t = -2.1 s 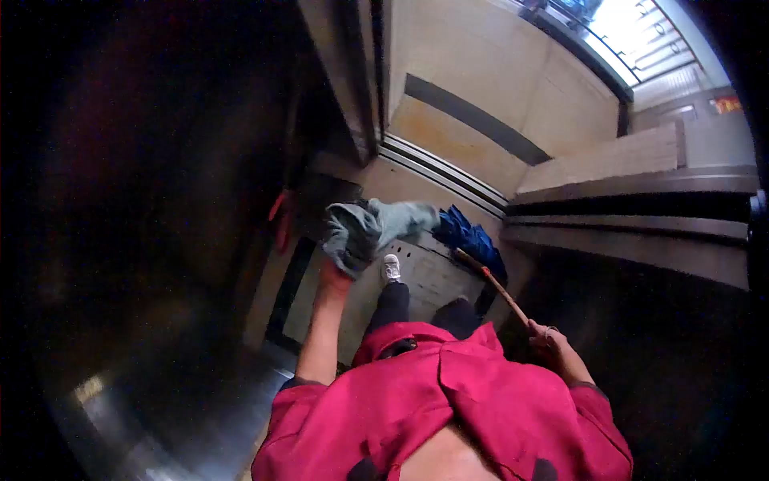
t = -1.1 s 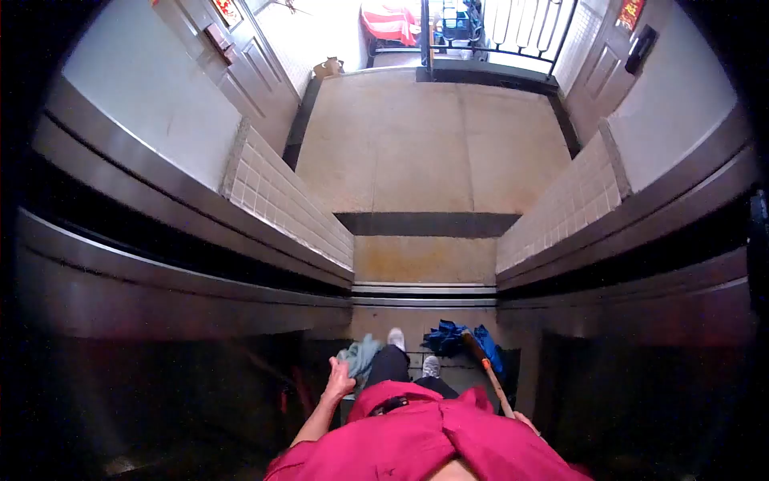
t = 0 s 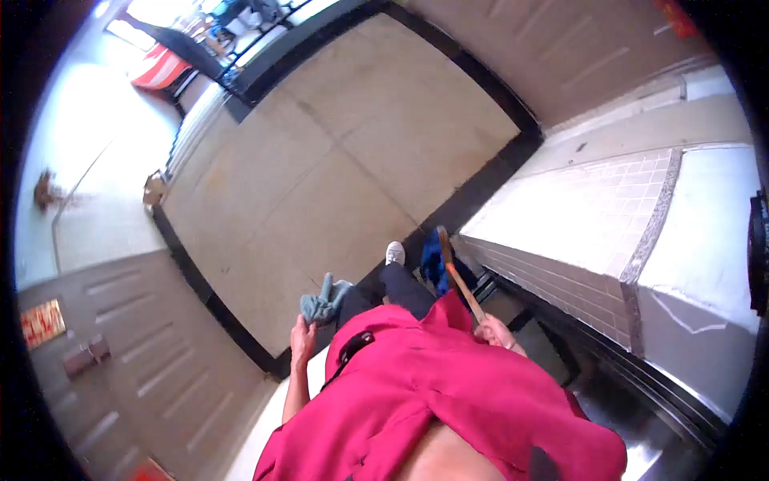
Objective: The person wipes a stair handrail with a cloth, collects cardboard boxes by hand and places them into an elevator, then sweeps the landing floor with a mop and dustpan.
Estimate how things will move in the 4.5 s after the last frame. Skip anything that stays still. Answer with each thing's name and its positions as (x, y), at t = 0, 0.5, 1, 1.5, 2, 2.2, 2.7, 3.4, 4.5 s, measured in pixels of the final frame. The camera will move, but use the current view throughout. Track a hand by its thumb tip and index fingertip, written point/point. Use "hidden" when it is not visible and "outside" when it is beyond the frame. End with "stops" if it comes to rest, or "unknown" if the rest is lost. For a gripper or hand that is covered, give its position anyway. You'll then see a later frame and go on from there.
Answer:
blue rag mop with red wooden handle: (449, 265) (481, 117) (493, 102) (416, 9) (295, 21) (285, 31) (312, 15) outside (226, 67)
grey-green cloth: (323, 302) (309, 176) (319, 97) (327, 109) (304, 38) (319, 29) (394, 15) outside (291, 60)
left hand: (313, 324)/(306, 319) (298, 180)/(290, 177) (309, 112)/(302, 112) (319, 111)/(313, 119) (313, 37)/(312, 45) (342, 28)/(347, 32) (407, 12)/(408, 17) outside (297, 57)/(298, 61)
right hand: (482, 319)/(482, 318) (504, 195)/(504, 183) (515, 133)/(521, 134) (453, 22)/(454, 20) (366, 7)/(355, 10) outside/(390, 2) (531, 9)/(531, 7) outside outside

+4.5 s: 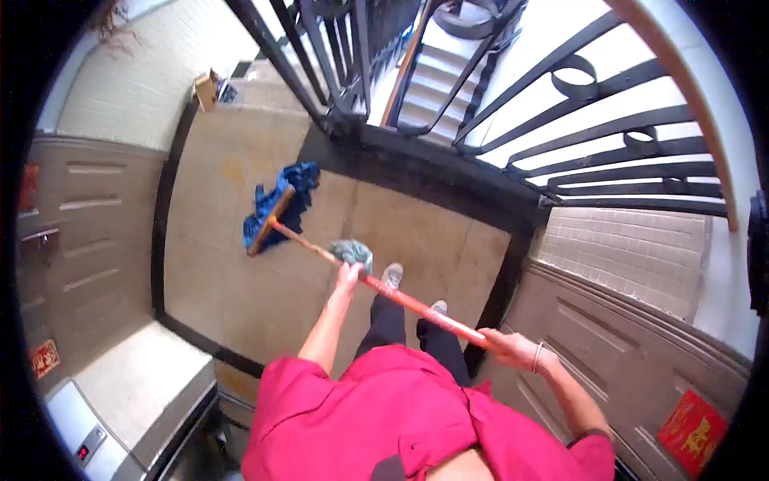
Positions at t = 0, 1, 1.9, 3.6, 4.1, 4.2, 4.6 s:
blue rag mop with red wooden handle: (273, 221) (331, 239) (335, 232) (238, 228) (220, 224) (212, 227) (191, 228)
grey-green cloth: (352, 255) (481, 219) (706, 156) hidden outside outside outside
left hand: (357, 266)/(356, 263) (444, 238)/(439, 222) (403, 299)/(394, 284) (152, 284)/(150, 280) (143, 281)/(143, 278) (139, 282)/(139, 281) (120, 269)/(123, 275)
right hand: (497, 359)/(484, 332) (544, 238)/(544, 211) (707, 145)/(718, 116) unknown

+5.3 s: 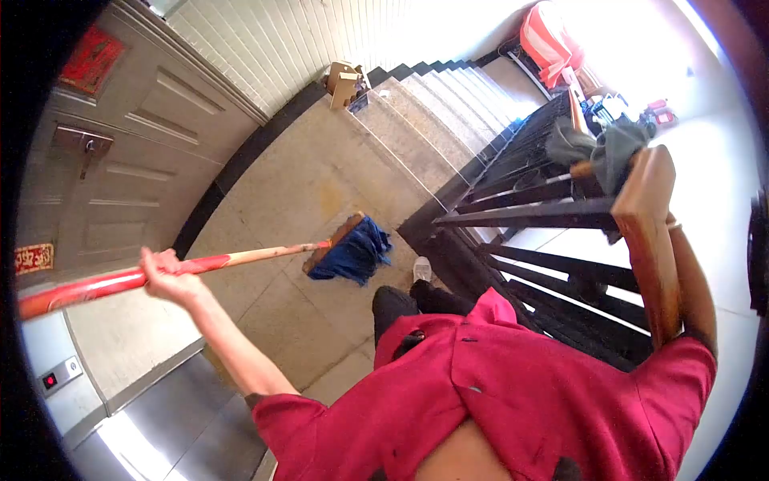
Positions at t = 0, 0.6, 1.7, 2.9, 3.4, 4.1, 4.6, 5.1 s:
blue rag mop with red wooden handle: (329, 244) (290, 165) (292, 150) (285, 172) stops
grey-green cloth: (607, 150) (584, 147) (562, 133) hidden hidden hidden hidden hidden
open cardboard box with scraps: (346, 85) (346, 85) (346, 85) (346, 85) (349, 83) (363, 111) (369, 106) (374, 94)
crumpled white tissue: hidden hidden (384, 93) (384, 93) (384, 93) (383, 93) (398, 68) (396, 53)
left hand: (143, 249)/(158, 275) (227, 136)/(226, 149) (222, 55)/(217, 60) (352, 96)/(353, 100) (337, 89)/(338, 91) (354, 111)/(352, 115) (363, 111)/(362, 111) (368, 104)/(358, 107)
right hand: (623, 174)/(617, 151) (590, 156)/(584, 144) (578, 123)/(577, 104) (448, 68)/(444, 69) (402, 78)/(399, 81) (386, 98)/(384, 99) (408, 67)/(399, 66) (402, 49)/(390, 50)

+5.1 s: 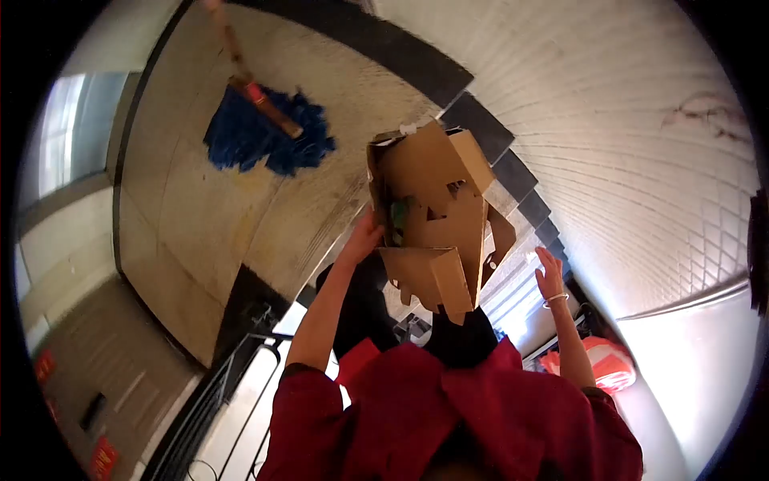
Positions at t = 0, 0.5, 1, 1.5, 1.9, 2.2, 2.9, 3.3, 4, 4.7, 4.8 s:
open cardboard box with scraps: (435, 216) (255, 207) (135, 267) (109, 313) (103, 302) (88, 278) (66, 233) (59, 204) (38, 203) (41, 211) hidden
crumpled white tissue: (532, 257) (520, 207) (317, 91) (124, 31) hidden hidden hidden hidden (111, 101) (112, 122) (112, 124)
left hand: (382, 227)/(380, 202) (220, 268)/(208, 247) (137, 303)/(140, 294) (113, 336)/(118, 324) (105, 316)/(110, 305) unknown
right hand: (539, 270)/(538, 247) (507, 226)/(501, 199) (222, 76)/(216, 67) unknown

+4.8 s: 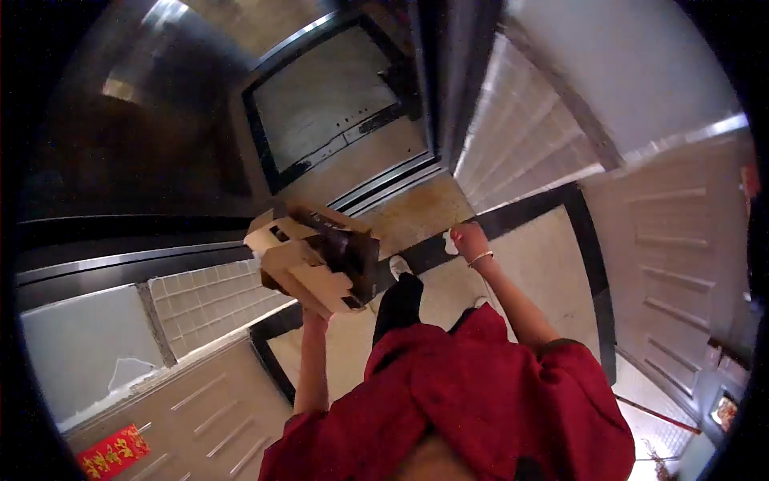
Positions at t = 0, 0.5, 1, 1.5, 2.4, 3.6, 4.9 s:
blue rag mop with red wooden handle: (620, 399) (620, 399) (620, 399) (620, 399) (620, 399) (620, 399) (625, 376)
crumpled white tissue: (451, 243) (417, 151) (405, 82) (389, 89) (389, 89) hidden hidden
right hand: (456, 233)/(455, 234) (378, 119)/(380, 119) (378, 53)/(379, 51) (379, 129)/(382, 128) (336, 149)/(341, 145) (509, 418)/(515, 414) (582, 440)/(581, 441)

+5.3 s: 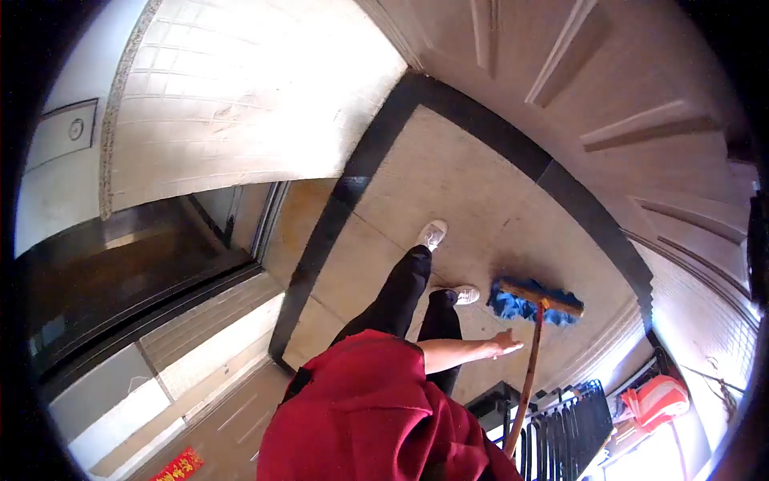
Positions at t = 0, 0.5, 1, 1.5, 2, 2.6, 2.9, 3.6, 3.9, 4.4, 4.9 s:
blue rag mop with red wooden handle: (542, 304) (436, 160) (259, 126) (269, 143) (264, 86) (325, 133) (229, 125) (376, 130) (371, 129) (476, 175) (603, 324)
left hand: (522, 343)/(512, 340) (459, 241)/(453, 246) (283, 150)/(276, 163) (303, 172)/(296, 180) (292, 107)/(284, 116) (355, 141)/(347, 152) (267, 147)/(259, 164) (424, 168)/(426, 171) (395, 181)/(393, 175) (494, 297)/(496, 293) (537, 410)/(546, 408)
right hand: (513, 445)/(518, 446) (524, 452)/(529, 452) (596, 381)/(596, 377) (561, 372)/(563, 362) (592, 353)/(593, 345) (587, 357)/(592, 346) (566, 358)/(567, 350) (530, 288)/(538, 279) (442, 347)/(457, 312) outside/(501, 465) outside

